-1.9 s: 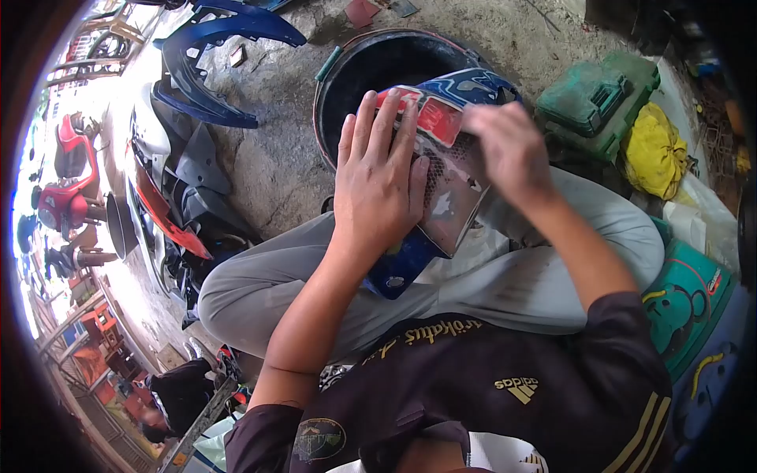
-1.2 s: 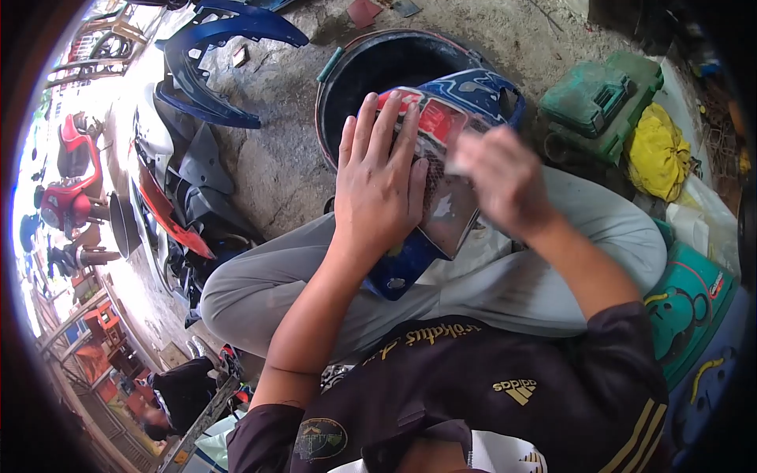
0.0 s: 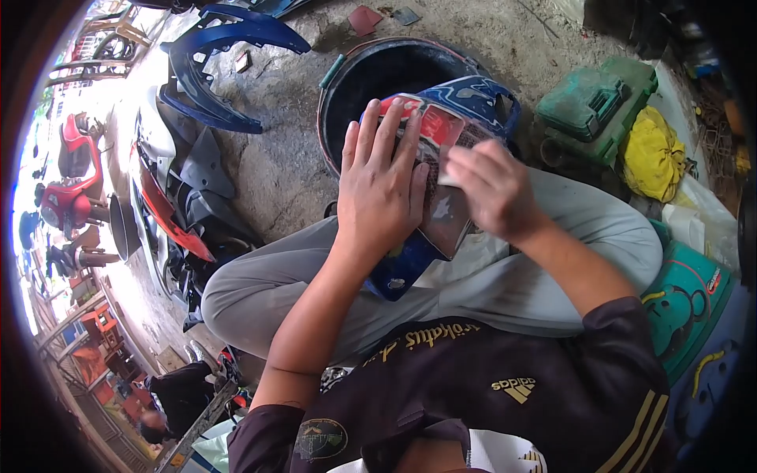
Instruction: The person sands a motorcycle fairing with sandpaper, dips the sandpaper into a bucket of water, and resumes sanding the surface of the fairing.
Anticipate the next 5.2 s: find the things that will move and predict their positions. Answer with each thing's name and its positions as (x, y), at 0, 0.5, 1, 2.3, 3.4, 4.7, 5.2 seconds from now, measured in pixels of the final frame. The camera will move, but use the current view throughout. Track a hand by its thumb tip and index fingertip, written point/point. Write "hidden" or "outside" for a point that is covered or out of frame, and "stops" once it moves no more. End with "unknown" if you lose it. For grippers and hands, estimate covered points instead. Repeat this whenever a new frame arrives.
folded piece of sandpaper: (446, 173) (445, 171) (447, 168) (459, 138) (464, 117) (479, 156) (469, 166)
right hand: (463, 177)/(451, 167) (461, 174)/(449, 164) (464, 167)/(450, 157) (475, 146)/(462, 133) (482, 141)/(470, 125) (480, 158)/(474, 147) (466, 162)/(458, 146)

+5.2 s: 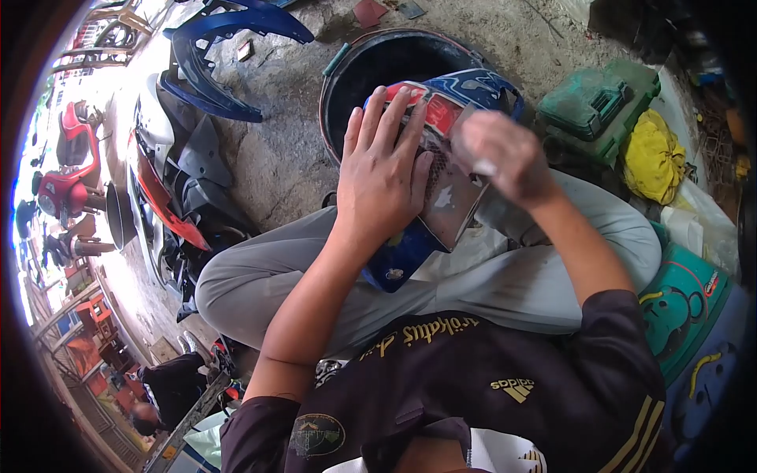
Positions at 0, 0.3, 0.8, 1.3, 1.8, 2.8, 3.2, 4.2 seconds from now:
folded piece of sandpaper: (473, 156) (481, 140) (486, 136) (482, 144) (474, 158) (455, 185) (483, 145) (473, 172)
right hand: (470, 153)/(463, 136) (478, 134)/(473, 123) (481, 133)/(476, 123) (475, 138)/(474, 130) (467, 150)/(468, 145) (465, 159)/(458, 145) (471, 135)/(469, 121) (467, 159)/(462, 144)

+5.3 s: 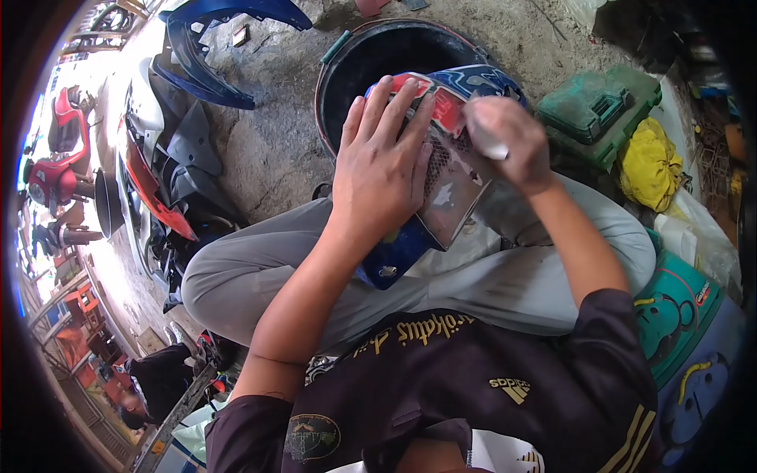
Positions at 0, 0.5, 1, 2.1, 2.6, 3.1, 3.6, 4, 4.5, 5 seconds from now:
folded piece of sandpaper: (486, 140) (486, 137) (481, 146) (486, 134) (485, 141) (469, 177) (468, 173) (485, 140) (481, 142) (466, 172)
right hand: (479, 134)/(473, 119) (482, 128)/(478, 115) (481, 137)/(474, 125) (474, 126)/(474, 113) (474, 134)/(477, 121) (453, 162)/(456, 151) (460, 158)/(457, 144) (472, 130)/(473, 116) (475, 129)/(471, 118) (462, 152)/(456, 141)

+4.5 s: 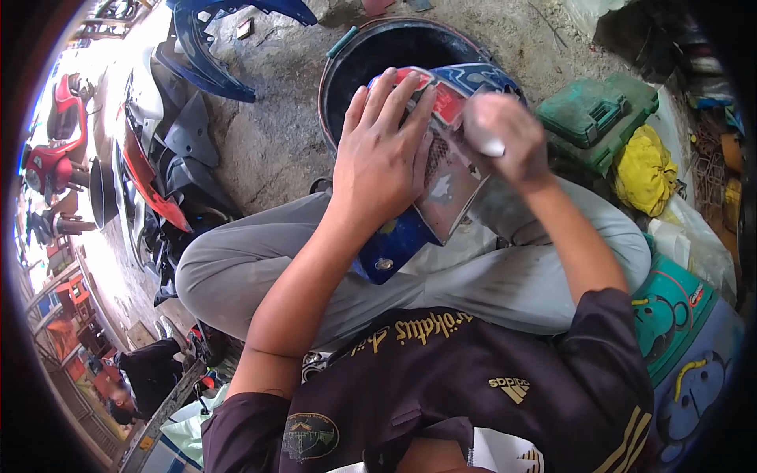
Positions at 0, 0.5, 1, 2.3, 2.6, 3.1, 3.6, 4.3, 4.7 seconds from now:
folded piece of sandpaper: (484, 138) (468, 166) (459, 176) (492, 125) (481, 154) (489, 142) (476, 158) (487, 140) (488, 141)
right hand: (478, 125)/(475, 114) (465, 147)/(460, 136) (452, 163)/(452, 149) (474, 113)/(480, 103) (463, 134)/(464, 125) (469, 130)/(470, 114) (461, 139)/(464, 130) (472, 123)/(470, 115) (472, 118)/(471, 112)

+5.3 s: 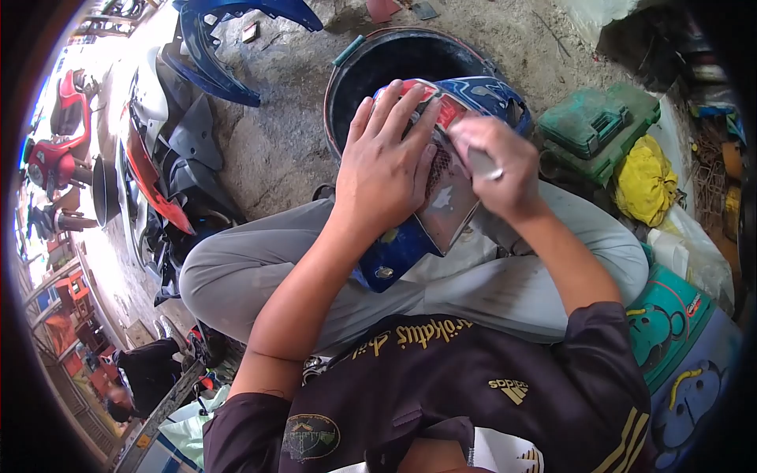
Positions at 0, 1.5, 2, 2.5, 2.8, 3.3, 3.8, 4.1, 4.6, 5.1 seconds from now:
folded piece of sandpaper: (484, 164) (505, 137) (495, 136) (486, 158) (495, 131) (488, 144) (487, 170) (492, 144) (469, 199) (505, 140)
right hand: (468, 134)/(467, 133) (485, 122)/(485, 116) (484, 124)/(483, 115) (478, 146)/(472, 135) (483, 126)/(480, 115) (475, 133)/(476, 128) (482, 146)/(480, 141) (481, 137)/(476, 128) (466, 168)/(462, 163) (488, 133)/(486, 121)

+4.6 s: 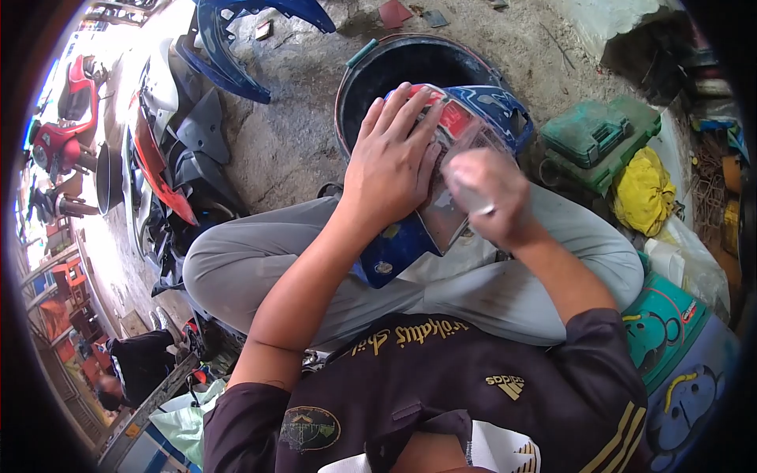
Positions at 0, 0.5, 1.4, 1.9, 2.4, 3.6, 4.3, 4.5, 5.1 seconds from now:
folded piece of sandpaper: (472, 197) (508, 144) (494, 144) (476, 175) (464, 182) (466, 180) (483, 160) (486, 147) (480, 166)
left hand: (431, 147)/(439, 104) (421, 142)/(427, 107) (419, 142)/(428, 107) (414, 139)/(428, 105) unknown
right hand: (470, 169)/(466, 163) (492, 136)/(491, 125) (475, 145)/(479, 135) (467, 152)/(470, 144) (466, 154)/(469, 146) (456, 158)/(463, 153) (459, 156)/(465, 149) (466, 146)/(472, 138) (466, 147)/(475, 133)

